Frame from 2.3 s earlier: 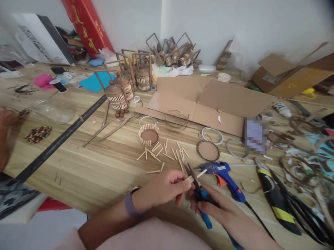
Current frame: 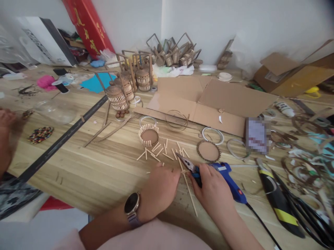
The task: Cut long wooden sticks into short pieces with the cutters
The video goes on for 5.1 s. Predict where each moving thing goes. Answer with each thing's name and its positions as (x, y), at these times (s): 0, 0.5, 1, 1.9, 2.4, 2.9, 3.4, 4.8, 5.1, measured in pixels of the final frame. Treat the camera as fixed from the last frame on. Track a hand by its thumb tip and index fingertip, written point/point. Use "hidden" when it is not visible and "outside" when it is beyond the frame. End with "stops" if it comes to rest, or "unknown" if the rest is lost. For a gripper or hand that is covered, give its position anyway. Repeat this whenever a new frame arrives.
blue-handled cutting pliers: (194, 171) (217, 175) (197, 174) (197, 178) (187, 183) (186, 183) (190, 185) (192, 175) (208, 186)
shorter wooden stick: (184, 172) (180, 165) (183, 174) (171, 160) (163, 147) hidden hidden hidden hidden
long wooden stick: (187, 183) (187, 183) (187, 183) (187, 183) (187, 183) (187, 183) (176, 163) (181, 144) (185, 151)
left hand: (176, 174)/(177, 180) (185, 166)/(182, 181) (193, 173)/(189, 186) (175, 155)/(176, 166) (163, 150)/(165, 157) (164, 151)/(167, 146) (163, 150)/(168, 147) (189, 168)/(191, 178) (189, 173)/(189, 181)
right hand: (189, 171)/(194, 174) (200, 174)/(202, 178) (188, 178)/(189, 161) (192, 180)/(192, 174) (191, 190)/(188, 184) (191, 191)/(189, 186) (190, 189)/(186, 185) (181, 180)/(184, 168) (203, 197)/(200, 193)

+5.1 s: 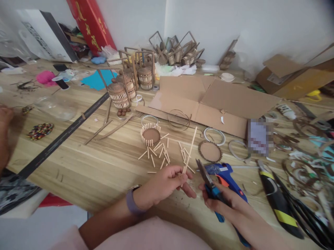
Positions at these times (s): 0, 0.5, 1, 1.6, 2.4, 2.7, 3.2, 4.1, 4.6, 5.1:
blue-handled cutting pliers: (210, 187) (202, 194) (201, 194) (202, 194) (201, 193) (201, 192) (201, 186) (198, 169) (204, 169) (199, 177)
long wooden stick: (190, 151) (203, 164) (202, 174) (206, 170) (207, 170) (207, 169) (207, 154) (206, 169) (195, 173) (204, 171)
left hand: (192, 173)/(191, 181) (200, 187)/(198, 199) (204, 191)/(198, 202) (201, 191)/(201, 206) (198, 186)/(197, 200) (196, 186)/(198, 200) (190, 173)/(191, 185) (176, 174)/(177, 179) (184, 175)/(180, 184) (192, 174)/(190, 186)
right hand: (205, 198)/(202, 193) (203, 206)/(194, 202) (198, 205)/(193, 205) (194, 201)/(197, 207) (196, 203)/(193, 203) (197, 203)/(194, 202) (196, 195)/(193, 191) (193, 168)/(196, 170) (196, 169)/(200, 175) (193, 179)/(188, 167)

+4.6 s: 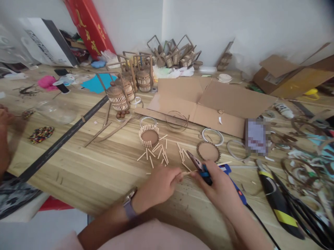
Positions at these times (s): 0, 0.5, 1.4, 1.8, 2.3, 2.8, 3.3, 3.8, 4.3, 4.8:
blue-handled cutting pliers: (201, 169) (197, 177) (188, 177) (204, 186) (203, 191) (199, 189) (198, 189) (199, 191) (198, 190) (197, 189)
long wooden stick: (193, 173) (201, 171) (183, 155) (188, 157) (195, 164) (197, 170) (198, 172) (200, 173) (198, 172) (198, 171)
left hand: (182, 175)/(178, 185) (190, 174)/(188, 186) (188, 168)/(187, 177) (187, 168)/(186, 181) (194, 178)/(189, 190) (197, 182)/(190, 195) (198, 184)/(191, 198) (197, 186)/(190, 198) (194, 183)/(190, 197) (193, 180)/(187, 193)
right hand: (193, 169)/(198, 175) (191, 179)/(185, 167) (181, 179)/(183, 162) (196, 191)/(196, 193) (200, 201)/(197, 201) (195, 198)/(185, 192) (193, 199)/(188, 196) (190, 199)/(190, 202) (192, 199)/(189, 200) (190, 197)/(189, 196)

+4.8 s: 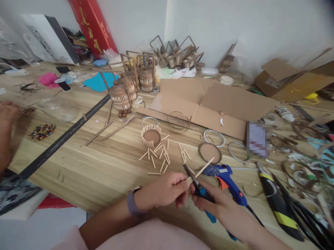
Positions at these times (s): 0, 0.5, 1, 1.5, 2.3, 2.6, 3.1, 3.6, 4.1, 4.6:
blue-handled cutting pliers: (199, 190) (215, 177) (196, 170) (199, 170) (196, 183) (197, 185) (192, 181) (194, 179) (214, 203) (203, 195)
long wooden stick: (200, 172) (193, 167) (186, 172) (187, 170) (186, 181) (186, 184) (187, 176) (188, 169) (193, 176) (198, 183)
left hand: (195, 181)/(190, 193) (184, 174)/(184, 183) (176, 175)/(179, 177) (179, 175)/(181, 180) (194, 184)/(191, 195) (200, 189)/(190, 197) (193, 175)/(187, 184) (196, 177)/(190, 185) (198, 181)/(190, 191) (203, 190)/(193, 200)
right hand: (192, 197)/(191, 197) (207, 175)/(205, 167) (192, 171)/(194, 170) (194, 169)/(196, 173) (193, 185)/(184, 172) (191, 188)/(182, 175) (183, 185)/(184, 166) (185, 186)/(189, 168) (208, 212)/(205, 213) (198, 204)/(194, 206)

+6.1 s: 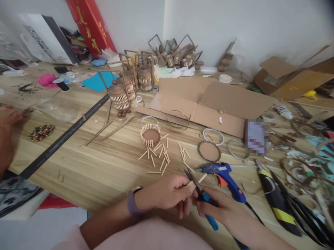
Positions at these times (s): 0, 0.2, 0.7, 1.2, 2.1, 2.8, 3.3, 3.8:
blue-handled cutting pliers: (202, 195) (203, 194) (222, 174) (195, 173) (209, 183) (191, 178) (198, 176) (207, 175)
long wooden stick: (198, 182) (198, 181) (191, 165) (186, 172) (180, 166) (181, 168) (181, 168) hidden
left hand: (201, 185)/(195, 200) (201, 186)/(195, 200) (186, 170)/(185, 180) (180, 175)/(183, 174) (188, 163)/(184, 176) (193, 176)/(191, 180) (192, 166)/(190, 176) (173, 156)/(180, 154)
right hand: (196, 202)/(195, 205) (193, 200)/(195, 206) (210, 175)/(209, 172) (193, 173)/(194, 175) (197, 181)/(199, 187) (184, 184)/(186, 156) (187, 178)/(187, 162) (197, 176)/(192, 178)

